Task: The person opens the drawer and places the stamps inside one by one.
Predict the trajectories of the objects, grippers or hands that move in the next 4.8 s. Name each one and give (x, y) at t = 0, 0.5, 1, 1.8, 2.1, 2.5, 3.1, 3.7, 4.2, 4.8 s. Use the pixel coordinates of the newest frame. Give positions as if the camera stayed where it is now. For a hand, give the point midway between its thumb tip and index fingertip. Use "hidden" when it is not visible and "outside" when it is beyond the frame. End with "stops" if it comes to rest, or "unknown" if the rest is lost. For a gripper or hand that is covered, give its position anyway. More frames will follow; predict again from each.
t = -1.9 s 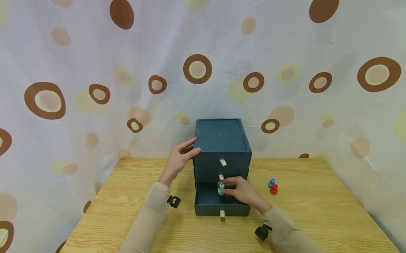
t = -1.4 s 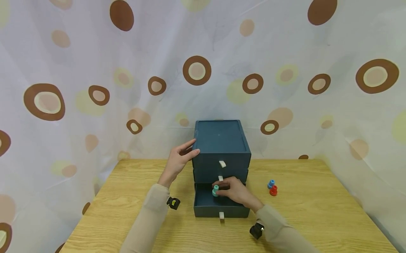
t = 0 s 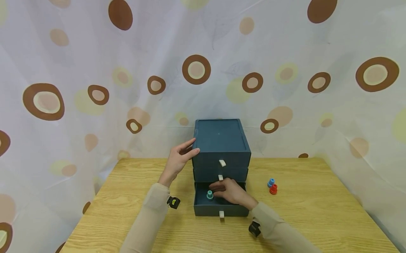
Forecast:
right hand: (216, 188) (224, 184) (236, 181) (254, 178) (262, 177) (273, 175) (275, 178) (273, 183) stops

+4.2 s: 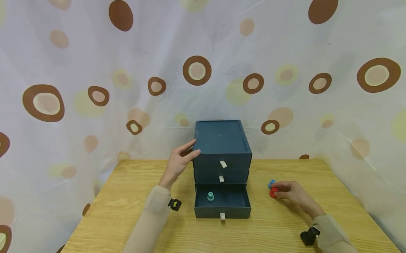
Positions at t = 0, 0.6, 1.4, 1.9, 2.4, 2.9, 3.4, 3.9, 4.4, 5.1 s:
red stamp: (273, 193) (272, 193) (262, 188) (256, 187) (249, 187) (238, 188) (226, 190) (224, 191) (223, 191) (222, 193)
right hand: (272, 187) (271, 186) (263, 182) (257, 181) (251, 181) (240, 182) (229, 185) (227, 185) (225, 186) (224, 188)

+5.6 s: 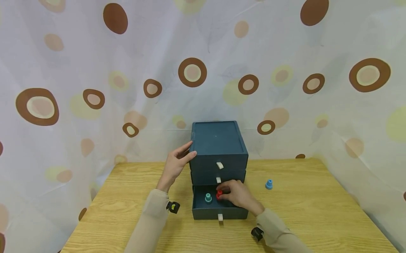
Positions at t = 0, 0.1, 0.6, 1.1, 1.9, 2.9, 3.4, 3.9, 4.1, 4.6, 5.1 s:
blue stamp: (269, 184) (269, 184) (269, 184) (269, 184) (269, 184) (269, 184) (269, 184) (269, 184) (269, 185) (266, 185) (260, 184)
right hand: (221, 191) (221, 191) (226, 187) (239, 181) (258, 179) (275, 184) (271, 178) (269, 179) (269, 180) (268, 179) (262, 178)

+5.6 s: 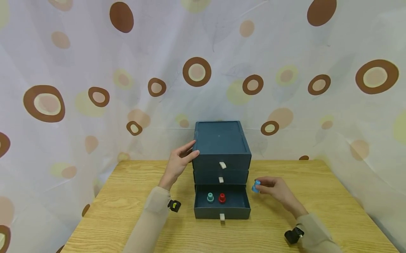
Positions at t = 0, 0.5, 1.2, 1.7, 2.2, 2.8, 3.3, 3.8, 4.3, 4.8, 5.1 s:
blue stamp: (256, 186) (252, 187) (244, 189) (237, 189) (234, 191) (233, 194) (233, 199) stops
right hand: (258, 181) (254, 182) (246, 183) (240, 184) (236, 186) (235, 190) (235, 188) (236, 188) (232, 198) (228, 210) (225, 214)

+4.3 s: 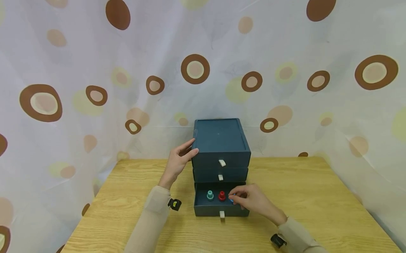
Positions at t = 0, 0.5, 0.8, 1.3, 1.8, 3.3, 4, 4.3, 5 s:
dark blue drawer with white pull tab: (222, 207) (222, 207) (222, 207) (222, 206) (221, 201) (220, 187) stops
right hand: (232, 195) (228, 207) (225, 211) (223, 213) (223, 207) (221, 191) (243, 158) (249, 152) (260, 154)

